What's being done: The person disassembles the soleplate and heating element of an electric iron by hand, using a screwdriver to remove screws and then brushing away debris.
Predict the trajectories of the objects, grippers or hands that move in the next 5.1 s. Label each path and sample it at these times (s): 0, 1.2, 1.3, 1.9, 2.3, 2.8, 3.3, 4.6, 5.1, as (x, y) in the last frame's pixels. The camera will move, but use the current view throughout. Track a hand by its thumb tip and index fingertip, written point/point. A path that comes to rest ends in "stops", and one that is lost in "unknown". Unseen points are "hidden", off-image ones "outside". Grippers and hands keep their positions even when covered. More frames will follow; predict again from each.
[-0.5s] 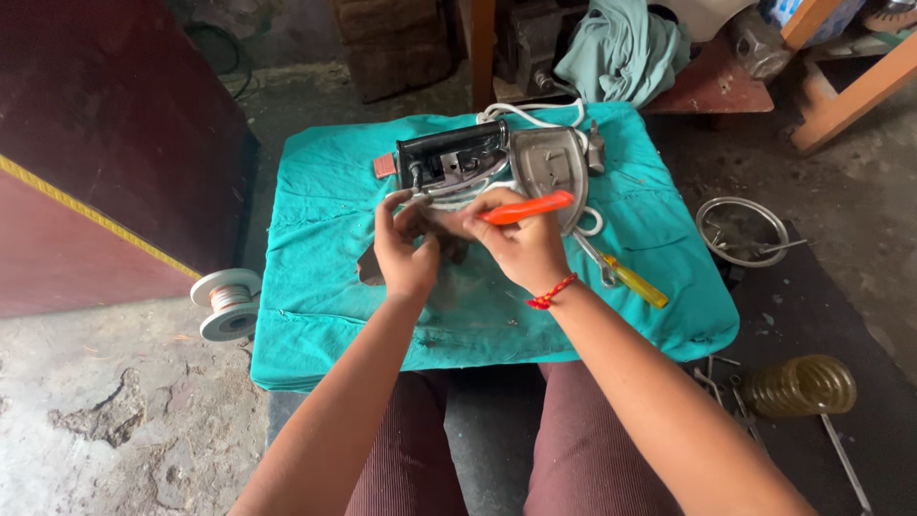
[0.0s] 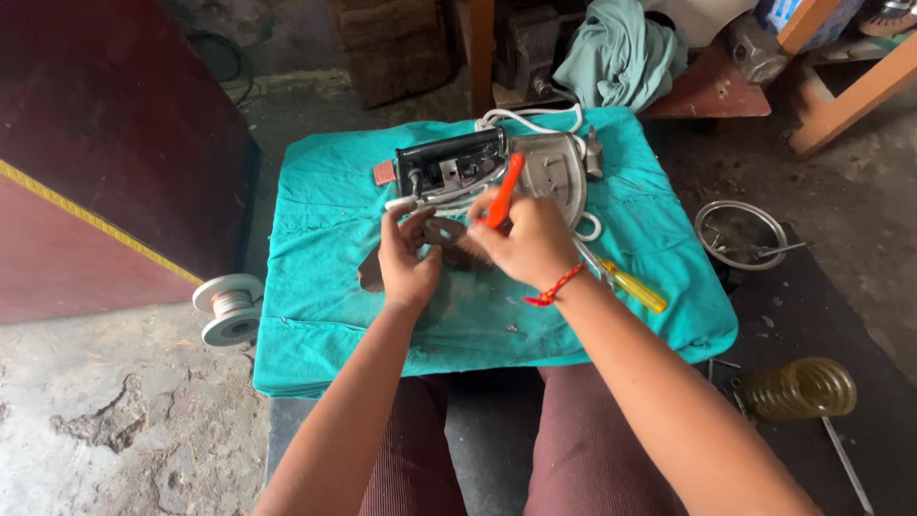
orange-handled paintbrush: (496, 212) (626, 229) (626, 229) (626, 229) (626, 229) (632, 226) (647, 242) stops
left hand: (434, 247)/(410, 205) (446, 255)/(446, 212) (452, 254)/(445, 211) (455, 254)/(436, 204) (454, 251)/(433, 205) (468, 258)/(440, 203) (476, 260)/(435, 197) (467, 260)/(432, 197) (470, 264)/(425, 199)
right hand: (469, 227)/(475, 216) (599, 229)/(574, 214) (525, 246)/(516, 231) (474, 244)/(473, 240) (492, 225)/(497, 229) (612, 274)/(599, 252) (511, 262)/(500, 251) (475, 238)/(470, 230) (478, 249)/(467, 243)

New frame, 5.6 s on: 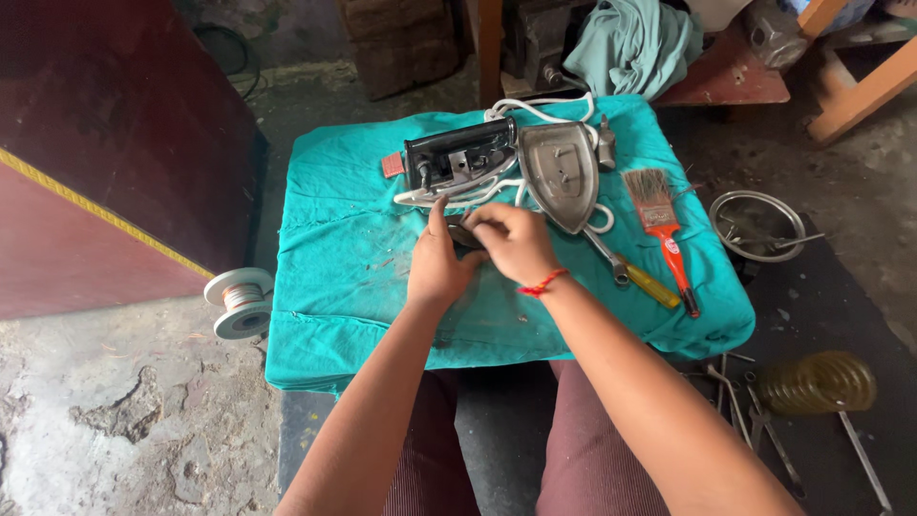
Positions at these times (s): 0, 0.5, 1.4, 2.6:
yellow-handled screwdriver: (636, 275) (636, 275) (609, 258) (509, 221)
left hand: (482, 255)/(443, 196) (493, 263)/(439, 195) (461, 228)/(451, 203) (445, 222)/(437, 209)
right hand: (478, 228)/(470, 224) (550, 238)/(555, 224) (625, 266)/(624, 258) (505, 226)/(493, 216)

